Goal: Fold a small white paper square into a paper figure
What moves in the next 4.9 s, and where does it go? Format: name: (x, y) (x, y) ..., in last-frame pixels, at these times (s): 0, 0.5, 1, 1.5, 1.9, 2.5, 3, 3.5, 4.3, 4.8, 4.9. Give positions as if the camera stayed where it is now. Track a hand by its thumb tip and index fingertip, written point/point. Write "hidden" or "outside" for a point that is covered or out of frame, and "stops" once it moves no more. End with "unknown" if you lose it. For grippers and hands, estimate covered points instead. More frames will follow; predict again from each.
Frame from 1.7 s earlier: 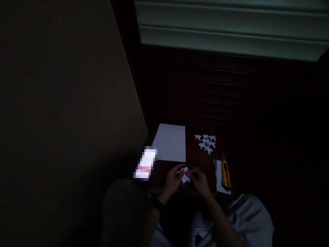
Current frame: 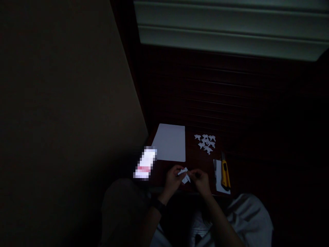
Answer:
left hand: (186, 173)/(184, 170) (186, 172)/(183, 171) (186, 173)/(183, 172) (186, 173)/(183, 172) (188, 176)/(184, 172) (188, 175)/(183, 173) (188, 176)/(183, 171) (190, 176)/(185, 170) (186, 172)/(186, 175) (187, 173)/(186, 178) (187, 173)/(185, 179)

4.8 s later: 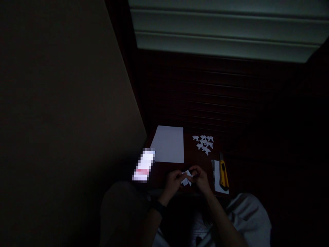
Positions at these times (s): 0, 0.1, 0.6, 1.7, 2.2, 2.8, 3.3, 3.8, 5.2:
small folded white paper: (187, 178) (187, 178) (187, 177) (186, 176) (185, 177) (185, 177) (185, 176) (186, 174) (186, 170)
left hand: (186, 174)/(184, 179) (186, 174)/(184, 180) (185, 173)/(185, 179) (183, 172)/(183, 177) (184, 173)/(184, 176) (184, 173)/(184, 177) (183, 172)/(182, 172) (183, 172)/(182, 170) (185, 174)/(184, 165)
right hand: (189, 176)/(191, 171) (189, 176)/(191, 170) (188, 177)/(190, 169) (188, 176)/(188, 170) (188, 176)/(189, 177) (189, 176)/(190, 180) (190, 173)/(189, 177) (188, 176)/(188, 173) (192, 172)/(190, 170)

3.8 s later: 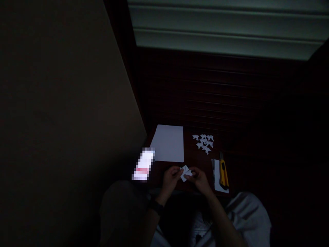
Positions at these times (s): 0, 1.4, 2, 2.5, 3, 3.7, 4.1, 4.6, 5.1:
left hand: (183, 171)/(182, 170) (185, 173)/(184, 164) (183, 183)/(187, 178) (187, 182)/(189, 173) (185, 181)/(186, 171) (184, 181)/(187, 170) (180, 183)/(186, 172) (183, 180)/(186, 175) (185, 177)/(188, 175)
right hand: (188, 175)/(188, 172) (191, 171)/(190, 170) (194, 180)/(188, 175) (192, 179)/(189, 168) (192, 179)/(189, 170) (192, 181)/(189, 170) (191, 185)/(188, 176) (189, 180)/(188, 175) (191, 180)/(189, 171)

